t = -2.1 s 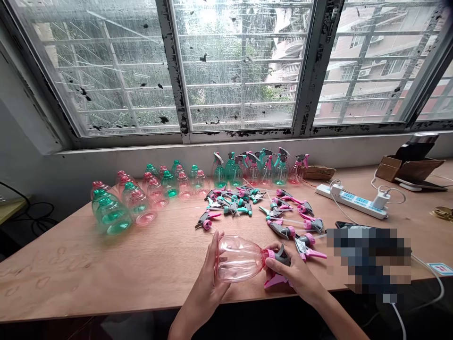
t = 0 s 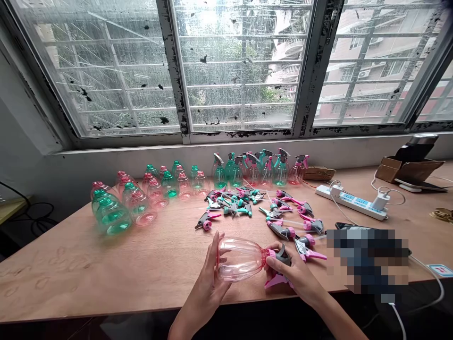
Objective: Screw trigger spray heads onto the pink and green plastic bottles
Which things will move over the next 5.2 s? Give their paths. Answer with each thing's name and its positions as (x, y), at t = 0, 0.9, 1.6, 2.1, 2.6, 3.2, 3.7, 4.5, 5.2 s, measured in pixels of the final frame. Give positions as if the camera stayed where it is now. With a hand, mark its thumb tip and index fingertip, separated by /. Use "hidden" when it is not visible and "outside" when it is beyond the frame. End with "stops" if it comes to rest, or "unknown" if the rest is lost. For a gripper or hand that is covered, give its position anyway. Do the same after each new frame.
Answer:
left hand: (235, 273)/(218, 232) (232, 274)/(218, 234) (239, 280)/(217, 233) (240, 281)/(217, 232) (240, 281)/(218, 232) (235, 275)/(219, 233) (236, 279)/(217, 233) (239, 283)/(216, 233) (233, 276)/(218, 234)

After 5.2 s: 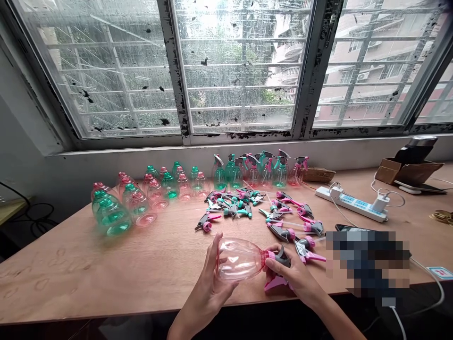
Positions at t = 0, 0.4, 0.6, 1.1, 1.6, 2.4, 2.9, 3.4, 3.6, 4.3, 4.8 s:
right hand: (264, 258)/(266, 256) (264, 259)/(266, 257) (264, 258)/(266, 256) (264, 258)/(267, 257) (264, 261)/(265, 258) (264, 259)/(265, 258) (265, 259)/(265, 257) (264, 259)/(266, 257) (264, 258)/(266, 257) (263, 259)/(264, 261) (262, 261)/(265, 267)

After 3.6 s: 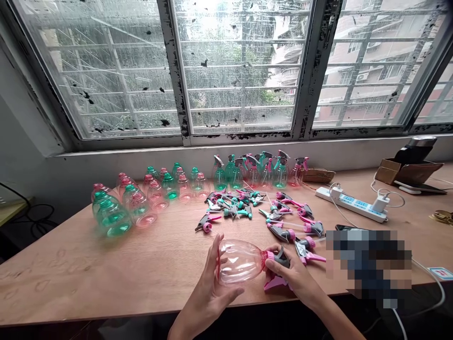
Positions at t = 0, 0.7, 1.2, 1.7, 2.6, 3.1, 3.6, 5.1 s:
clear pink plastic bottle: (240, 262) (239, 262) (238, 262) (239, 262) (238, 257) (239, 258) (238, 259) (248, 276)
pink and grey trigger spray head: (280, 262) (279, 263) (279, 265) (280, 264) (279, 261) (279, 262) (279, 263) (293, 284)
left hand: (238, 284)/(218, 236) (237, 284)/(218, 236) (236, 283)/(217, 235) (239, 286)/(218, 235) (237, 278)/(218, 235) (237, 280)/(217, 235) (237, 279)/(216, 234) (236, 291)/(224, 249)
right hand: (264, 259)/(265, 258) (263, 260)/(264, 262) (262, 262)/(265, 268) (265, 259)/(266, 264) (264, 261)/(265, 257) (263, 263)/(265, 260) (263, 263)/(264, 259) (274, 261)/(276, 280)

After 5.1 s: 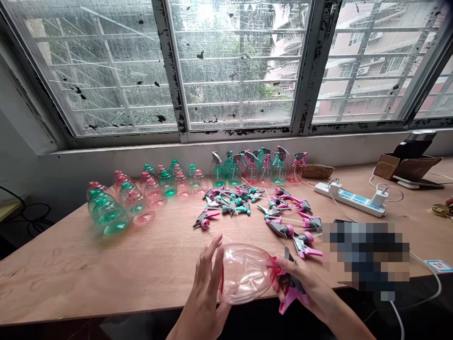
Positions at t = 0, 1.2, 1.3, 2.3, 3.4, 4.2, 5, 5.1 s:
clear pink plastic bottle: (246, 273) (239, 262) (242, 261) (232, 280) (303, 177) (296, 177) (304, 180) (304, 180)
pink and grey trigger spray head: (291, 280) (292, 278) (293, 276) (286, 283) (306, 160) (300, 160) (308, 163) (308, 163)
clear pink plastic bottle: (140, 209) (140, 209) (140, 209) (140, 209) (140, 209) hidden (218, 267) (224, 265)
left hand: (233, 287)/(221, 246) (225, 280)/(220, 255) (223, 278)/(220, 257) (204, 276)/(213, 247) (220, 264)/(225, 247) unknown
right hand: (273, 257)/(274, 276) (269, 282)/(270, 271) (270, 281)/(269, 274) (275, 296)/(273, 269) (302, 165)/(307, 161) (290, 165)/(298, 157) (203, 232)/(204, 226) (212, 229)/(213, 224)

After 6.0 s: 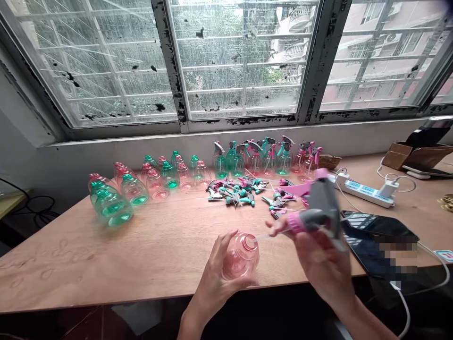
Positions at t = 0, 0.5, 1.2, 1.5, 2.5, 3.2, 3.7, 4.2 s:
clear pink plastic bottle: (241, 257) (244, 248) (245, 239) (243, 245) (244, 249) (249, 250) (251, 243) (248, 244)
pink and grey trigger spray head: (319, 208) (284, 231) (290, 239) (290, 247) (293, 250) (299, 246) (304, 247) (309, 254)
left hand: (257, 281)/(238, 232) (241, 261)/(237, 233) (243, 257)/(220, 219) (239, 257)/(222, 222) (244, 265)/(222, 221) (238, 264)/(223, 229) (233, 265)/(227, 240) (228, 270)/(222, 245)
right hand: (306, 229)/(306, 220) (276, 246)/(274, 232) (272, 252)/(273, 235) (269, 259)/(268, 242) (271, 257)/(270, 249) (280, 247)/(280, 254) (283, 248)/(280, 261) (282, 256)/(278, 262)

